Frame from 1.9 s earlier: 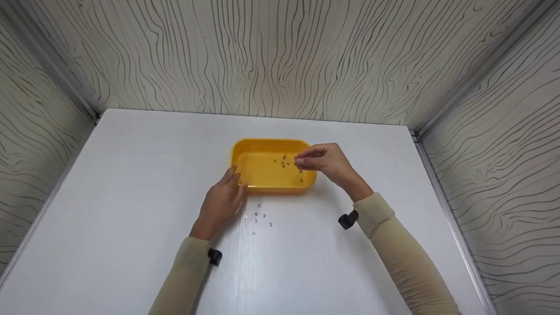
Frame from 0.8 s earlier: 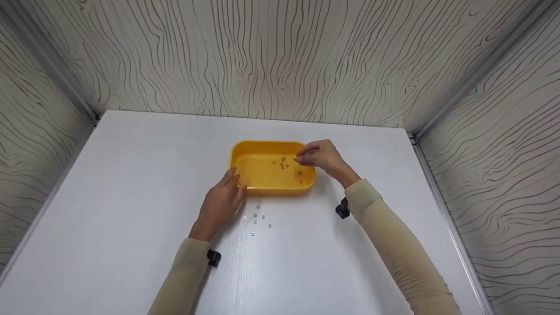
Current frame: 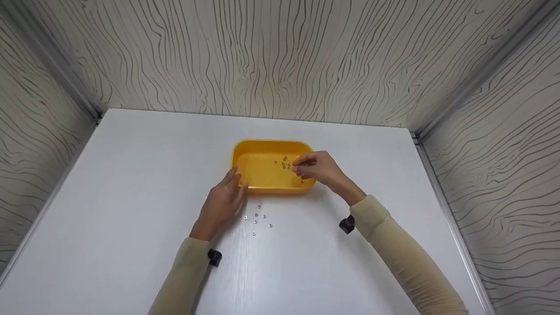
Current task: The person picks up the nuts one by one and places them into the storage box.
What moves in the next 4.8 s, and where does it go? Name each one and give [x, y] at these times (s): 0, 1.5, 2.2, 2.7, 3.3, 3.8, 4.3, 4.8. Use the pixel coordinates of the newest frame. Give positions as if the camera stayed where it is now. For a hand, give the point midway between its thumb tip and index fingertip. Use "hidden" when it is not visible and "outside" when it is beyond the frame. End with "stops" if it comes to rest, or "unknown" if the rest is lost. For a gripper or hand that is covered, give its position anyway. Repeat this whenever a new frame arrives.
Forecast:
right hand: [299, 176] [278, 232] [282, 239] [280, 239] [276, 240] [280, 241] [279, 237] [283, 227]

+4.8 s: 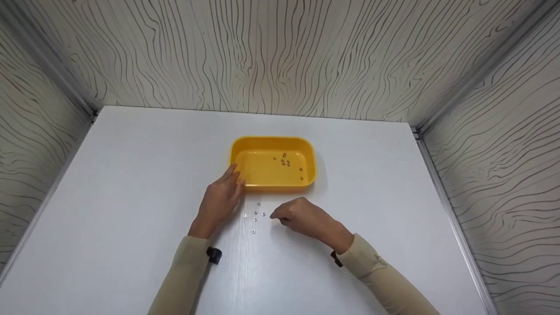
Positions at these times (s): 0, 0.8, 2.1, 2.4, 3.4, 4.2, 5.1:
small metal nut: [271, 218] [293, 170] [298, 158] [298, 157] hidden hidden hidden
left hand: [249, 184] [249, 184] [249, 184] [249, 184] [244, 185] [249, 218] [254, 220]
right hand: [283, 225] [299, 179] [306, 159] [306, 160] [311, 171] [312, 173] [307, 182]

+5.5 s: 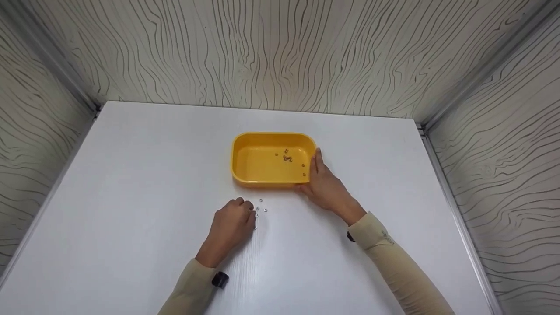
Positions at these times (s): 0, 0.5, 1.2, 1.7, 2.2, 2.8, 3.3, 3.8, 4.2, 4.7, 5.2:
small metal nut: [255, 227] hidden hidden [260, 228] [261, 228] [267, 228] [278, 208] [275, 170] [264, 146] [262, 148] [280, 161]
left hand: [258, 217] [262, 228] [259, 234] [258, 237] [258, 236] [265, 239] [283, 219] [280, 179] [269, 152] stops

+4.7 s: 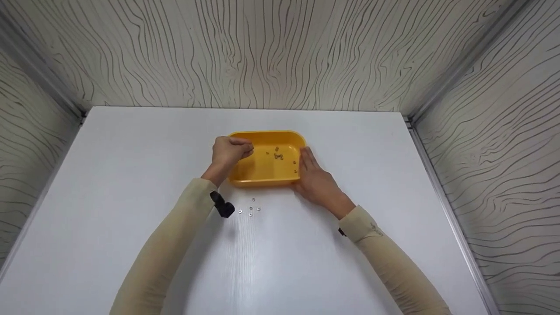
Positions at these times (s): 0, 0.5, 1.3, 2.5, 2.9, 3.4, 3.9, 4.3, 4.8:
small metal nut: [252, 148] [272, 159] stops
left hand: [258, 153] [257, 151] [265, 184] [249, 217] [250, 217] [248, 221] stops

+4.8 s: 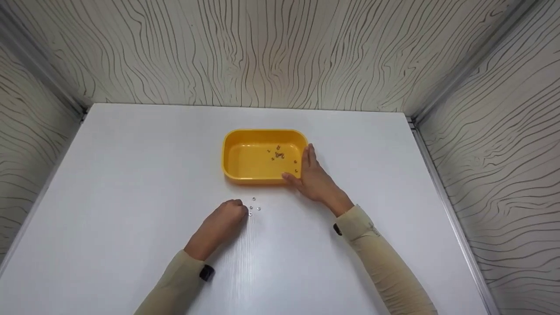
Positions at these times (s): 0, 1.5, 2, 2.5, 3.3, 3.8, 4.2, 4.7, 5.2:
small metal nut: [247, 211] [262, 154] [260, 145] [252, 142] [270, 153] stops
left hand: [245, 222] [269, 165] [265, 152] [258, 149] [258, 154] [261, 179] [261, 209] [254, 219] [252, 223]

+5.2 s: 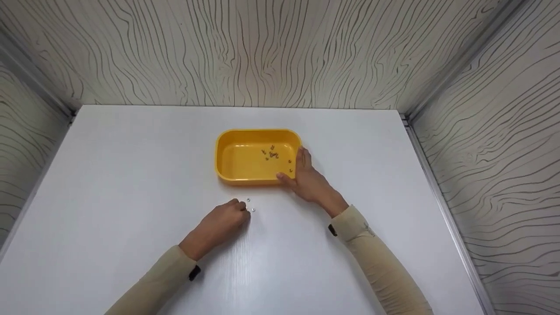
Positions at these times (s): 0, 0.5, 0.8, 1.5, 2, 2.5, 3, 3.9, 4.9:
small metal nut: [248, 214] [247, 215] [247, 214] [249, 214] [248, 214] [247, 214] [249, 214] [260, 181] [250, 145]
left hand: [247, 224] [245, 223] [246, 223] [246, 223] [246, 221] [245, 222] [250, 223] [269, 193] [257, 152]

